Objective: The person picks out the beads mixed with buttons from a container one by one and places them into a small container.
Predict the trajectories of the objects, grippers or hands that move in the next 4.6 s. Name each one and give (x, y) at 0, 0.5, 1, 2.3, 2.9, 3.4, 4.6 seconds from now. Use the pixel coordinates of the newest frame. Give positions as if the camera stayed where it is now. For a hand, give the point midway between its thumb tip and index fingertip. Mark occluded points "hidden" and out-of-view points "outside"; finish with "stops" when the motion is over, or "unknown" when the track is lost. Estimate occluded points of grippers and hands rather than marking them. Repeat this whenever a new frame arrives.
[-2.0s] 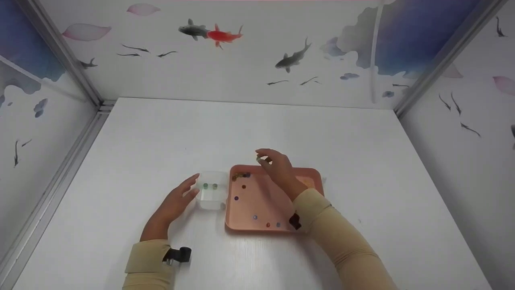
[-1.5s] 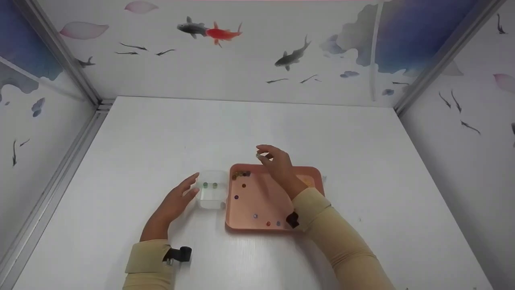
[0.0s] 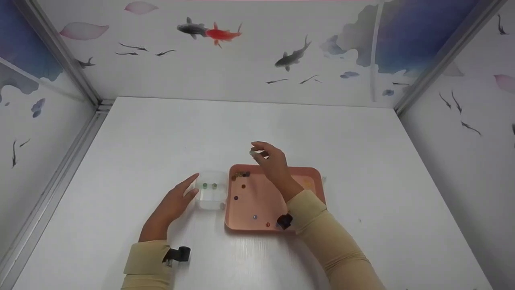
clear glass bead: (252, 152) (250, 153) (245, 156) (227, 164) (218, 170) (216, 173) (211, 180)
right hand: (255, 150) (253, 151) (248, 153) (229, 161) (221, 169) (218, 173) (213, 181)

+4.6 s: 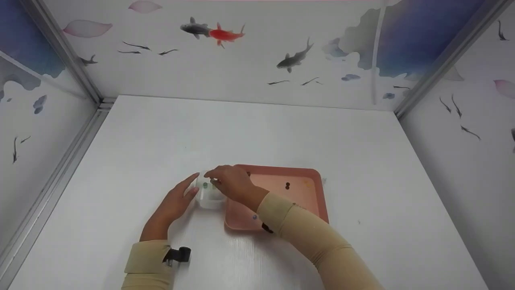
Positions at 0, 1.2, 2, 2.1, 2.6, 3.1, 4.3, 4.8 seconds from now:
clear glass bead: (212, 180) hidden hidden hidden hidden (213, 207) stops
right hand: (213, 180) (213, 183) (212, 177) (212, 177) (213, 175) (221, 170) (241, 159) (248, 156)

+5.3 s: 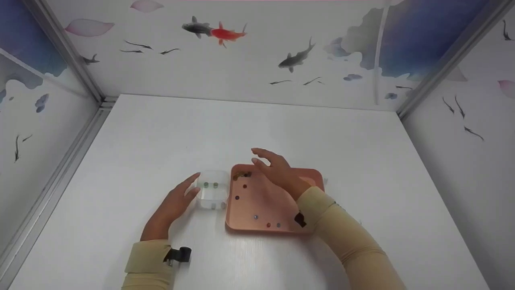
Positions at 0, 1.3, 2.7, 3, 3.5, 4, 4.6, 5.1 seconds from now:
right hand: (256, 156) (254, 162) (250, 173) (249, 174) (248, 174) (245, 175) stops

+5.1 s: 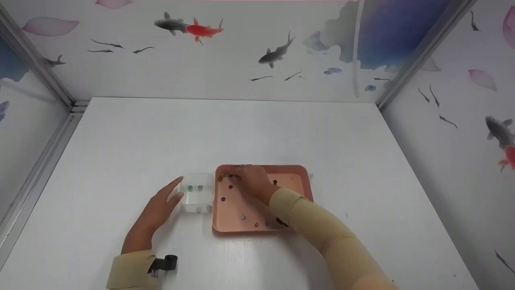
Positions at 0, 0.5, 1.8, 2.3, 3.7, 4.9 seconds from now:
dark blue glass bead: (235, 176) (235, 176) (236, 164) (238, 160) (228, 158) (211, 164)
right hand: (229, 172) (229, 173) (238, 163) (241, 158) (231, 156) (214, 162)

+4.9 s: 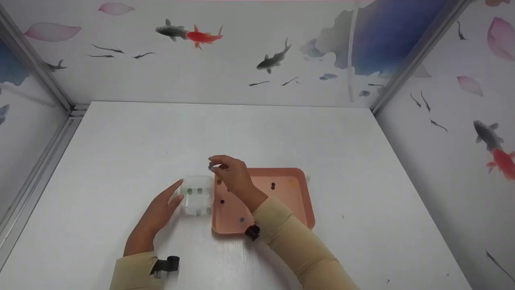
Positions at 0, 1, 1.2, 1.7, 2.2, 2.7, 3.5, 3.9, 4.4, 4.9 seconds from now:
dark blue glass bead: (211, 167) (198, 176) (197, 178) (195, 183) (196, 186) (195, 188) (208, 194) stops
right hand: (214, 165) (201, 173) (200, 176) (198, 183) (198, 185) (197, 190) (197, 189) (195, 186) (197, 181) (204, 177)

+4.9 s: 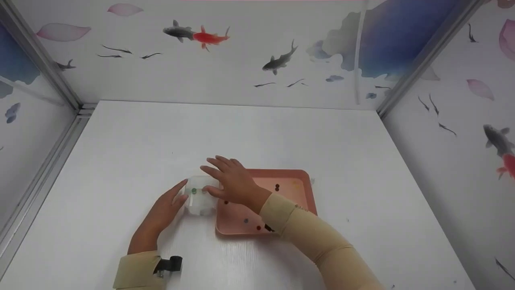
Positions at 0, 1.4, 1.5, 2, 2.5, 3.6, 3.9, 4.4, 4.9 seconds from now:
right hand: (208, 178) (227, 168) (229, 168) (232, 165) (235, 164) (236, 170) (235, 173) (230, 179) (231, 181)

